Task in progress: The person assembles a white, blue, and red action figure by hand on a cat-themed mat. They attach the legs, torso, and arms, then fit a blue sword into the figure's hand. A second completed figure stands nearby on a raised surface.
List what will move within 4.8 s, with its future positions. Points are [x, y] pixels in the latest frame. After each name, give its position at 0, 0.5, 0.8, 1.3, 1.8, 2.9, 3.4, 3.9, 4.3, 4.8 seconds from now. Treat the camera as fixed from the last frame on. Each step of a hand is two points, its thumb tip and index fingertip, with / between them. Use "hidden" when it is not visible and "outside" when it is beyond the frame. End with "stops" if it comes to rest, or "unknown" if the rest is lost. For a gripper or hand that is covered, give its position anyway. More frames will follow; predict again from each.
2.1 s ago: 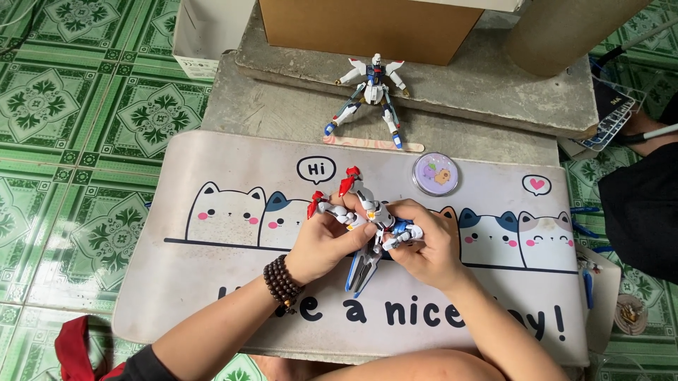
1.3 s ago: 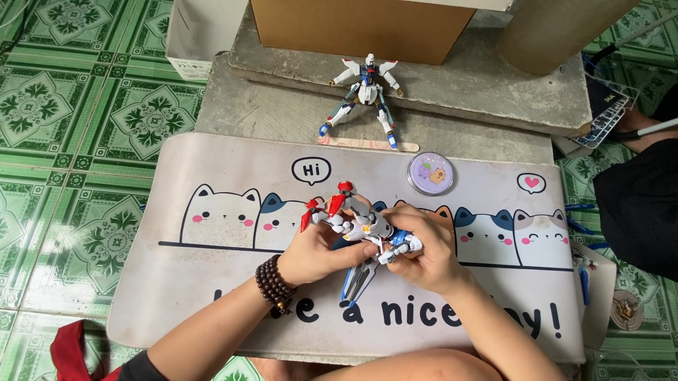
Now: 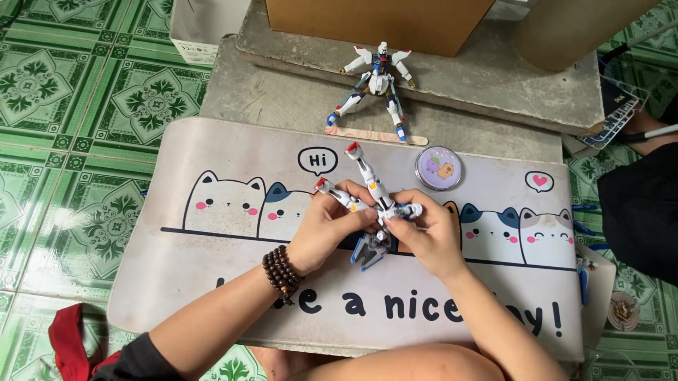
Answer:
white and blue action figure with red feet: [377, 212] [397, 191] [413, 196] [400, 211] [381, 207] [387, 202] [403, 186] [391, 193] [392, 208] [392, 217]
left hand: [376, 216]/[375, 204] [354, 191]/[365, 173] [380, 216]/[387, 210] [385, 227]/[380, 224] [382, 222]/[380, 201] [380, 201]/[385, 193] [369, 216]/[378, 202] [381, 227]/[397, 218] [376, 240]/[393, 233] [376, 235]/[380, 235]
right hand: [387, 222]/[390, 215] [410, 194]/[405, 185] [427, 200]/[415, 182] [414, 224]/[413, 196] [389, 214]/[392, 195] [394, 202]/[391, 190] [424, 181]/[412, 178] [415, 194]/[404, 191] [416, 208]/[397, 192] [418, 214]/[396, 192]

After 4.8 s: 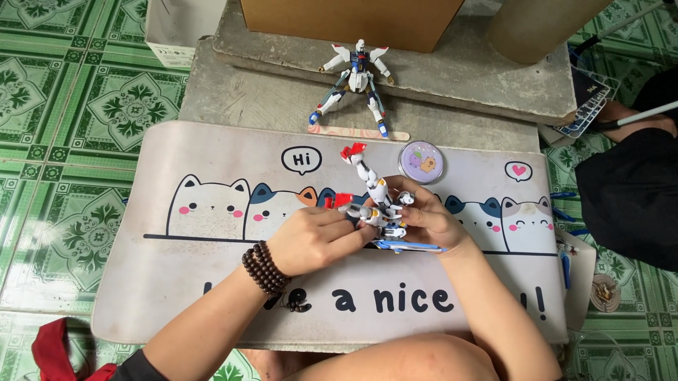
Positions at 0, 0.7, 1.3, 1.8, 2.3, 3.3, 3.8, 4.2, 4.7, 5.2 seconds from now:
white and blue action figure with red feet: [379, 212] [387, 196] [390, 200] [401, 197] [395, 201] [403, 193] [402, 193] [384, 191] [374, 198] [372, 205]
tiny white figure part: hidden hidden hidden hidden hidden [381, 222] [364, 206] hidden hidden hidden
left hand: [364, 230]/[369, 230] [338, 184]/[348, 189] [365, 205]/[366, 202] [362, 203]/[366, 204] [370, 214]/[373, 214] [375, 224]/[377, 223] [358, 210]/[358, 209] [348, 193]/[347, 192] [369, 217]/[369, 212] [369, 216]/[365, 220]
right hand: [405, 207]/[383, 187] [404, 202]/[388, 173] [409, 201]/[391, 178] [414, 200]/[396, 166] [413, 204]/[398, 177] [419, 197]/[403, 168] [414, 197]/[399, 168] [389, 202]/[395, 165] [376, 207]/[388, 179] [373, 210]/[385, 185]

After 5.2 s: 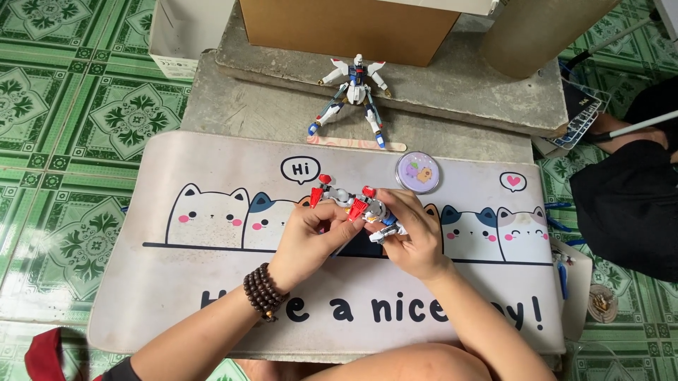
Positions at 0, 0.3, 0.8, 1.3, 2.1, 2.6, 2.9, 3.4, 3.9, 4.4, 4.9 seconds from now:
white and blue action figure with red feet: [366, 213] [369, 206] [365, 212] [362, 215] [387, 195] [373, 215] [373, 220] [368, 223] stops
left hand: [362, 224]/[359, 228] [361, 224]/[364, 221] [358, 222]/[360, 221] [358, 222]/[356, 219] [347, 204]/[351, 182] [370, 231]/[359, 221] [369, 233]/[355, 227] [370, 235]/[362, 218] [374, 239]/[364, 226] [371, 237]/[367, 222] [370, 236]/[366, 215]
right hand: [366, 218]/[378, 194] [367, 218]/[381, 189] [368, 218]/[378, 194] [369, 218]/[373, 196] [392, 201]/[396, 173] [389, 216]/[374, 187] [385, 222]/[368, 196] [385, 227]/[369, 211] [379, 233]/[364, 220] stops

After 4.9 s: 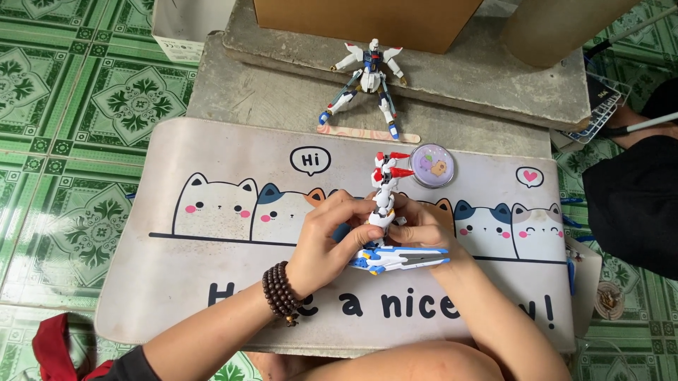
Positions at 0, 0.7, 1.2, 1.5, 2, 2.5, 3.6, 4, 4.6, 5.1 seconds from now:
white and blue action figure with red feet: [382, 220] [381, 222] [379, 220] [381, 215] [418, 185] [467, 173] [432, 164] [435, 168] [463, 150] [463, 149]
left hand: [382, 231]/[379, 210] [379, 228]/[378, 210] [378, 227]/[380, 209] [375, 220]/[378, 196] [317, 192]/[327, 189] [367, 227]/[371, 219] [429, 220]/[412, 172] [421, 218]/[442, 211] [424, 229]/[437, 216] [442, 228]/[440, 225]
right hand: [388, 226]/[373, 209] [383, 225]/[373, 207] [392, 224]/[377, 200] [396, 220]/[381, 192] [424, 186]/[404, 157] [482, 183]/[444, 141] [434, 181]/[456, 140] [431, 176]/[441, 140] [483, 156]/[475, 137] [487, 152]/[480, 142]

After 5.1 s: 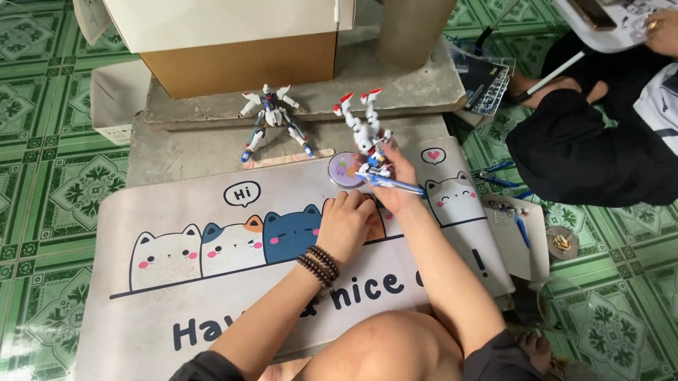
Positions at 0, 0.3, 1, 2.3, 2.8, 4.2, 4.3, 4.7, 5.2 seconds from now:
white and blue action figure with red feet: [369, 146] [348, 154] [324, 176] [315, 179] stops
left hand: [372, 217]/[367, 215] [329, 199]/[332, 196] [310, 188]/[310, 182] [309, 192]/[297, 185] [305, 190]/[296, 186] [296, 189]/[300, 185] [294, 190]/[300, 187] [302, 192]/[303, 193] [300, 188]/[301, 197]
right hand: [387, 142]/[380, 136] [366, 149]/[354, 139] [343, 166]/[337, 155] [328, 186]/[328, 156] [328, 186]/[329, 155] [321, 195]/[318, 166] stops

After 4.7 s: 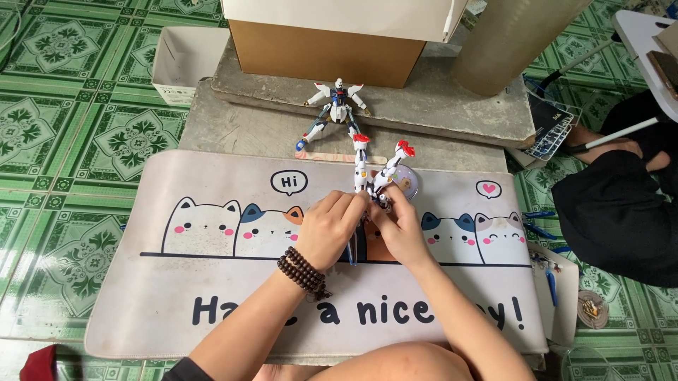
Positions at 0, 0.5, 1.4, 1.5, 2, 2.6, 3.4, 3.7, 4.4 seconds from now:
left hand: [363, 198]/[364, 199] [364, 194]/[360, 203] [362, 191]/[358, 188] [361, 194]/[359, 190] [351, 189]/[355, 181] [354, 198]/[355, 195] [349, 180]/[352, 177] [354, 183]/[354, 183] [354, 190]/[355, 187]

